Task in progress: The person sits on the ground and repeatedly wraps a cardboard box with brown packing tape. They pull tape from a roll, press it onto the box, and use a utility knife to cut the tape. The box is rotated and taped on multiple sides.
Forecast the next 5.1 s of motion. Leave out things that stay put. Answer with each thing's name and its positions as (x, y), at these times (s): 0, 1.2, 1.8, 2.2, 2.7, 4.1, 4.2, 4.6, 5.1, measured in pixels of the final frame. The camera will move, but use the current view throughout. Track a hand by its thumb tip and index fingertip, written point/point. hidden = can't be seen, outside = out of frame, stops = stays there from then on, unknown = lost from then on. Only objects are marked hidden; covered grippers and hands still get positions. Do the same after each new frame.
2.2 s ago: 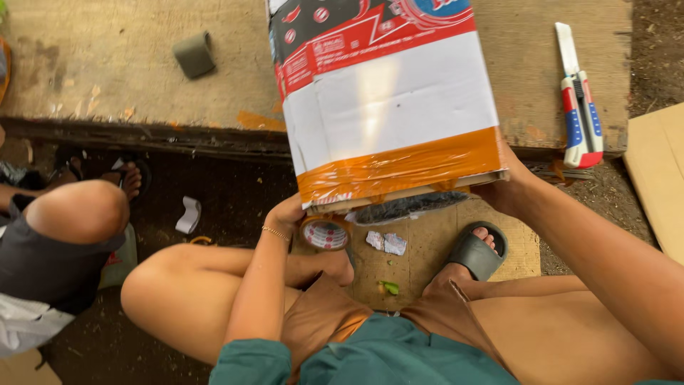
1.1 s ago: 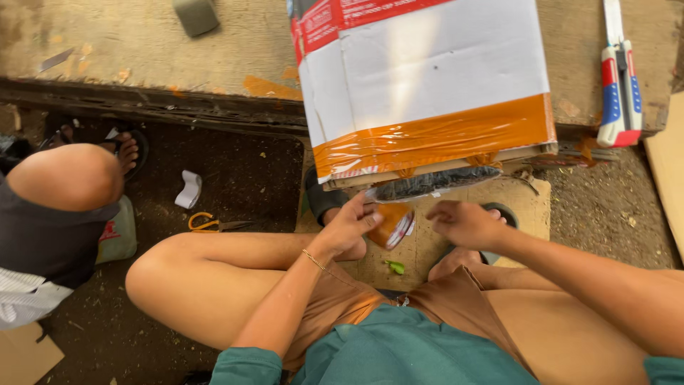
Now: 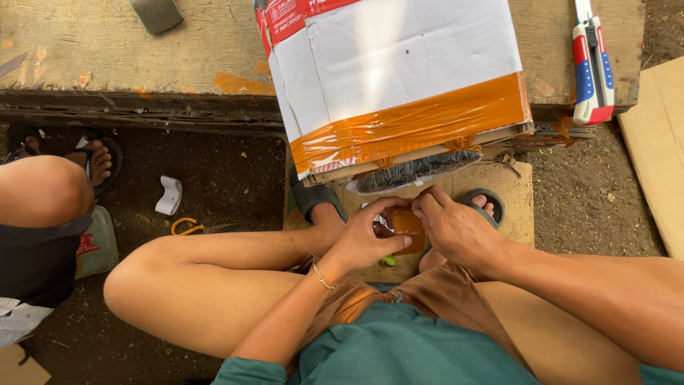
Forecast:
roll of brown packing tape: (400, 228) (383, 244) (398, 274) (406, 235) (655, 138) (185, 121) (184, 126) (259, 154) (650, 25)
left hand: (407, 242)/(407, 207) (390, 240)/(390, 230) (366, 251)/(364, 246) (368, 194)/(364, 193) (524, 85)/(512, 104) (40, 162)/(70, 174) (54, 163)/(79, 174) (143, 174)/(154, 182) (492, 6)/(509, 14)
right hand: (423, 220)/(421, 206) (401, 244)/(395, 235) (387, 250)/(366, 244) (435, 286)/(451, 196) (613, 168)/(676, 86) (560, 62)/(507, 62) (542, 51)/(549, 20) (523, 37)/(479, 53) (599, 100)/outside

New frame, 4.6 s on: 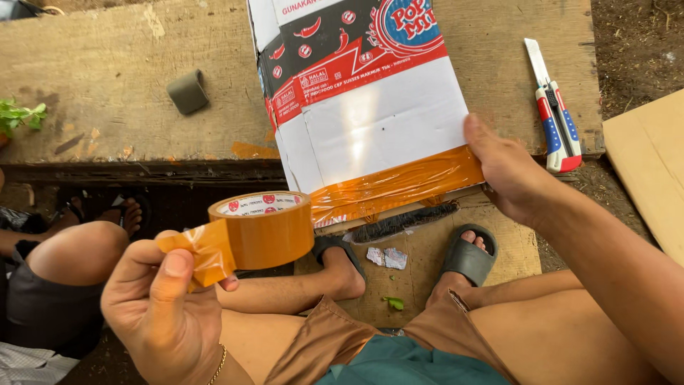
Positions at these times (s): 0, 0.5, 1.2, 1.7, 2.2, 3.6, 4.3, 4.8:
white and red Pop Mie cardboard box: (361, 91) (361, 91) (361, 91) (361, 91) (361, 91) (347, 56) stops
roll of brown packing tape: (261, 229) (528, 136) (576, 130) (546, 143) (534, 142) (487, 165) (468, 175) (461, 191)
left hand: (175, 253)/(183, 258) (404, 139)/(422, 138) (464, 164)/(448, 173) (414, 152)/(399, 141) (464, 213)/(493, 138) (481, 194)/(494, 152) (468, 190)/(490, 160) (435, 211)/(465, 185)
right hand: (474, 118)/(447, 125) (516, 180)/(524, 82) (571, 156)/(548, 107) (551, 165)/(523, 115) (546, 136)/(523, 95) (503, 160)/(508, 160) (488, 173)/(494, 164) (466, 194)/(481, 176)

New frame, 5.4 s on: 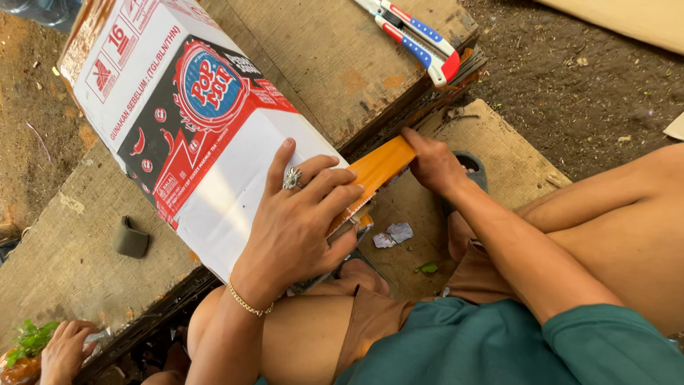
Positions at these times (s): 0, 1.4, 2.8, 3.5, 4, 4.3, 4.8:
white and red Pop Mie cardboard box: (200, 144) (193, 144) (257, 172) (235, 146) (231, 149) (225, 141) (251, 157)
left hand: (348, 225)/(358, 193) (353, 225)/(353, 202) (232, 267)/(253, 239) (255, 243)/(271, 207) (248, 254)/(271, 212) (247, 254)/(275, 210) (257, 250)/(280, 212)
right hand: (413, 156)/(401, 132) (378, 213)/(375, 205) (368, 210)/(359, 200) (365, 185)/(361, 172) (355, 192)/(356, 181) (350, 203)/(351, 185) (352, 224)/(352, 204)

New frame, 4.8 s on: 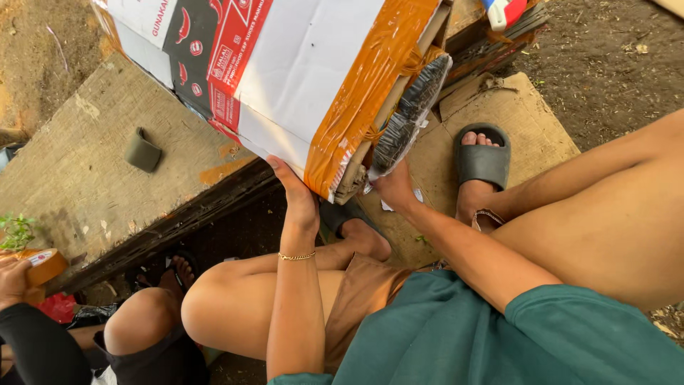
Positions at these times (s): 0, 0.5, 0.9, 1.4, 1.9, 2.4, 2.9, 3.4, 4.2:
white and red Pop Mie cardboard box: (278, 70) (283, 77) (307, 78) (321, 81) (336, 78) (321, 66) (314, 75) (307, 79) (313, 66)
roll of brown packing tape: hidden (347, 204) (349, 207) (339, 208) (339, 210) (334, 210) (337, 209) (318, 210) (321, 204)
left hand: (271, 162)/(297, 138) (272, 162)/(301, 139) (277, 160)/(316, 138) (285, 155)/(296, 142) (287, 151)/(295, 147) (290, 155)/(305, 156) (309, 180)/(307, 170) (310, 182)/(306, 175) (315, 180)/(308, 172)
right hand: (366, 166)/(370, 145) (356, 188)/(369, 195) (359, 198)/(364, 197) (352, 196)/(345, 193) (338, 204)/(339, 207) (334, 194)/(334, 191) (343, 217)/(323, 181) (438, 113)/(382, 103) (369, 120)/(363, 67)

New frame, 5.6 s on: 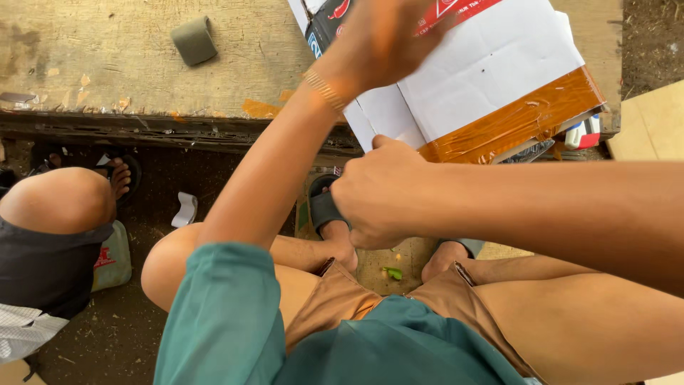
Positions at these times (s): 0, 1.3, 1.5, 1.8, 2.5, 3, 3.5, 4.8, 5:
white and red Pop Mie cardboard box: (444, 59) (421, 56) (414, 53) (404, 50) (412, 26) stops
roll of brown packing tape: hidden (478, 146) (504, 130) (514, 127) (512, 125) hidden hidden (627, 58) (614, 63)
left hand: (451, 23)/outside (527, 97)/(575, 30) (532, 83)/(569, 35) (521, 42)/(576, 5) (409, 213)/(428, 166) (465, 213)/(475, 142) (478, 225)/(489, 151) (532, 207)/(549, 108) (563, 200)/(575, 94)
right hand: (359, 241)/(380, 211) (456, 146)/(483, 144) (487, 135)/(521, 137) (490, 120)/(502, 122) (508, 92)/(520, 109) (497, 100)/(518, 101) (504, 104)/(529, 101) (624, 6)/outside (618, 7)/outside

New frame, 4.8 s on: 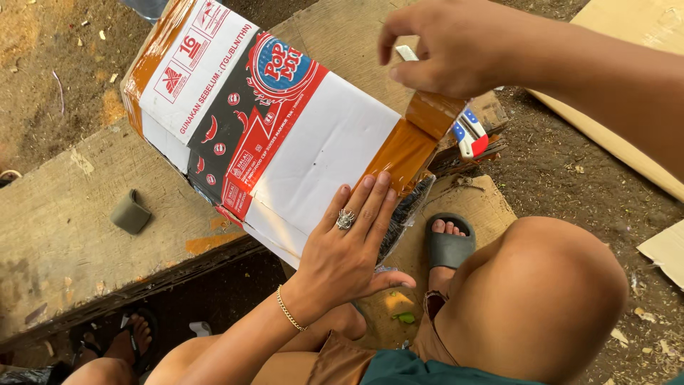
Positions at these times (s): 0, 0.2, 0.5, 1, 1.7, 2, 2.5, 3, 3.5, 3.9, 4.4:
roll of brown packing tape: (436, 109) (427, 117) (429, 114) (436, 104) (451, 66) (461, 73) (459, 80) (462, 76) (456, 71) (444, 75) (448, 74)
red, white and blue utility knife: (462, 123) (462, 123) (462, 123) (462, 123) (486, 149) (665, 80) (509, 208) (543, 174) (539, 166) (485, 149) (454, 149)
left hand: (417, 285)/(386, 187) (435, 273)/(400, 167) (436, 191)/(401, 128) (445, 134)/(448, 118) (442, 128)/(463, 55) (450, 115)/(459, 49) (464, 93)/(460, 68) (468, 89)/(461, 66) (460, 86)/(460, 58) (448, 90)/(456, 53) (453, 89)/(457, 54)
right hand: (400, 78)/(396, 61) (394, 82)/(385, 55) (393, 59)/(393, 31) (404, 22)/outside (456, 124)/(473, 89) (630, 80)/(644, 49) (577, 256)/(511, 187) (603, 214)/(537, 153) (520, 163)/(516, 147) (445, 116)/(442, 99) (426, 169)/(428, 156)

